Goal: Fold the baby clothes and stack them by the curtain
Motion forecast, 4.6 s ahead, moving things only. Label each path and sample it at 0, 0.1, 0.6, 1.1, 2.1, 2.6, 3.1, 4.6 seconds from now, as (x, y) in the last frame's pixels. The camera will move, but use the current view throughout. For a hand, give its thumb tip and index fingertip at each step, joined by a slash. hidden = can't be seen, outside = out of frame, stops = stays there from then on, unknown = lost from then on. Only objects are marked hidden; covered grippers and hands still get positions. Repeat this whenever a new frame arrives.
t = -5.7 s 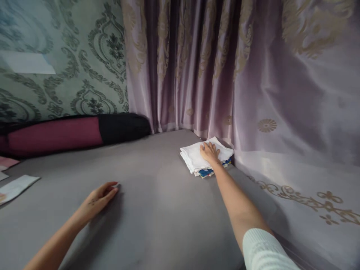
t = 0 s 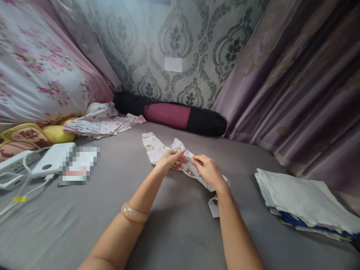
white lion-print baby shirt: (188, 165) (188, 164) (189, 162) (191, 164) (189, 152) (193, 139) (195, 126) (194, 143)
left hand: (186, 149)/(184, 157) (178, 143)/(177, 153) (173, 157)/(174, 156) (170, 148)/(172, 152) (157, 103)/(158, 106) (173, 92)/(170, 96) unknown
right hand: (193, 161)/(190, 159) (199, 158)/(196, 157) (205, 156)/(203, 156) (209, 155)/(205, 151) (249, 139)/(240, 137) (245, 108)/(240, 112) (233, 112)/(230, 116) (239, 116)/(234, 121)

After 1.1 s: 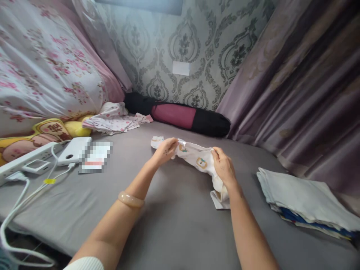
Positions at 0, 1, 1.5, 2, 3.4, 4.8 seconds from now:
white lion-print baby shirt: (197, 160) (198, 144) (201, 135) (202, 124) (202, 138) (191, 181)
left hand: (179, 144)/(180, 148) (173, 102)/(173, 105) (186, 93)/(182, 97) unknown
right hand: (213, 152)/(210, 149) (250, 134)/(243, 134) (247, 109)/(244, 113) (237, 113)/(234, 117) (242, 115)/(238, 121) (264, 134)/(254, 130)

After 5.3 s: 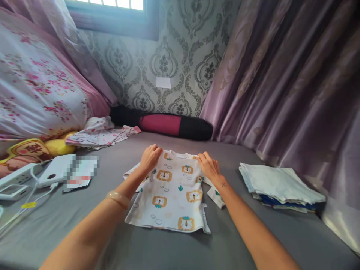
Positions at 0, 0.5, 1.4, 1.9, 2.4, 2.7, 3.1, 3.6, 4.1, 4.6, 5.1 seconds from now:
white lion-print baby shirt: (172, 191) (173, 193) (173, 185) (172, 181) stops
left hand: (162, 152)/(163, 153) (166, 156)/(163, 156) (166, 151)/(163, 152) (144, 153)/(140, 155) (137, 162)/(135, 163) (158, 174)/(161, 174) (150, 165)/(147, 164) (151, 171)/(147, 172) (130, 152)/(132, 152) (122, 147)/(125, 144) (129, 146)/(131, 142)
right hand: (198, 159)/(198, 159) (194, 161)/(195, 162) (193, 156)/(193, 158) (212, 164)/(211, 163) (223, 180)/(219, 172) (202, 187)/(192, 180) (205, 179)/(202, 173) (204, 181)/(205, 181) (231, 168)/(229, 167) (238, 170)/(234, 171) (234, 170)/(233, 171)

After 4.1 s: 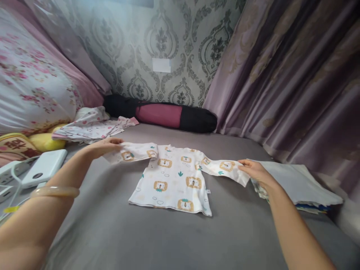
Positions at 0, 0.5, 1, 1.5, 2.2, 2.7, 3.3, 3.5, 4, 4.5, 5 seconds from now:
left hand: (124, 149)/(127, 147) (116, 141)/(120, 138) (125, 141)/(127, 135) (215, 223)/(208, 208) (208, 208)/(206, 211) (210, 216)/(210, 213) (207, 201)/(206, 205) (211, 212)/(210, 215) (200, 197)/(193, 179) (193, 188)/(189, 182) (180, 185)/(176, 171)
right hand: (237, 166)/(235, 164) (244, 167)/(240, 167) (240, 167)/(238, 168) (208, 155)/(206, 156) (202, 152)/(201, 152) (203, 152)/(202, 152) (208, 168)/(202, 169) (207, 169)/(203, 169) (191, 172)/(189, 162) (191, 151)/(189, 151) (190, 149)/(189, 148)

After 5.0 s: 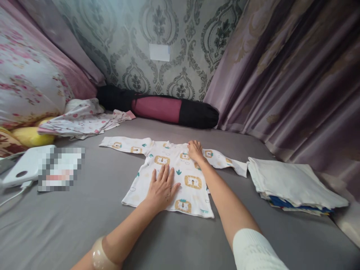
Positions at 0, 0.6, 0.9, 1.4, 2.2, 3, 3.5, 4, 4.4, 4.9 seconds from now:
left hand: (178, 184)/(174, 170) (146, 160)/(143, 164) (148, 161)/(145, 165) (147, 157)/(147, 158) (159, 173)/(162, 164) (166, 188)/(168, 175) (176, 156)/(173, 148) stops
right hand: (189, 146)/(188, 145) (169, 143)/(167, 142) (168, 143)/(166, 143) (169, 144)/(167, 142) (180, 164)/(178, 153) (178, 191)/(175, 178) (182, 155)/(186, 148) (192, 154)/(190, 148) (229, 160)/(226, 155) (234, 166)/(233, 165)

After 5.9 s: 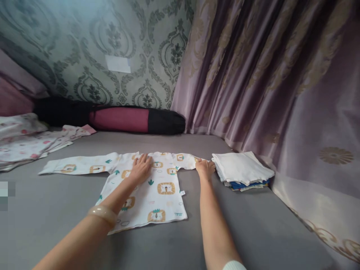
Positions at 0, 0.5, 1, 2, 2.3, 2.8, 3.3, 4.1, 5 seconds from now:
white lion-print baby shirt: (146, 186) (143, 186) (143, 186) (140, 188) (140, 189) (139, 188) (141, 189) (146, 189) (147, 190)
left hand: (150, 164)/(151, 158) (173, 165)/(175, 161) (177, 166)/(174, 156) (132, 159)/(133, 157) (129, 160)/(129, 156) (127, 155)/(127, 150) (131, 160)/(134, 157) (126, 164)/(132, 159) (127, 168)/(132, 160)
right hand: (201, 160)/(204, 165) (201, 151)/(200, 151) (201, 139)/(204, 137) (157, 137)/(159, 133) (145, 147)/(147, 142) (132, 155)/(137, 146) (138, 152)/(137, 151) (154, 161)/(159, 153) (160, 157)/(167, 151)

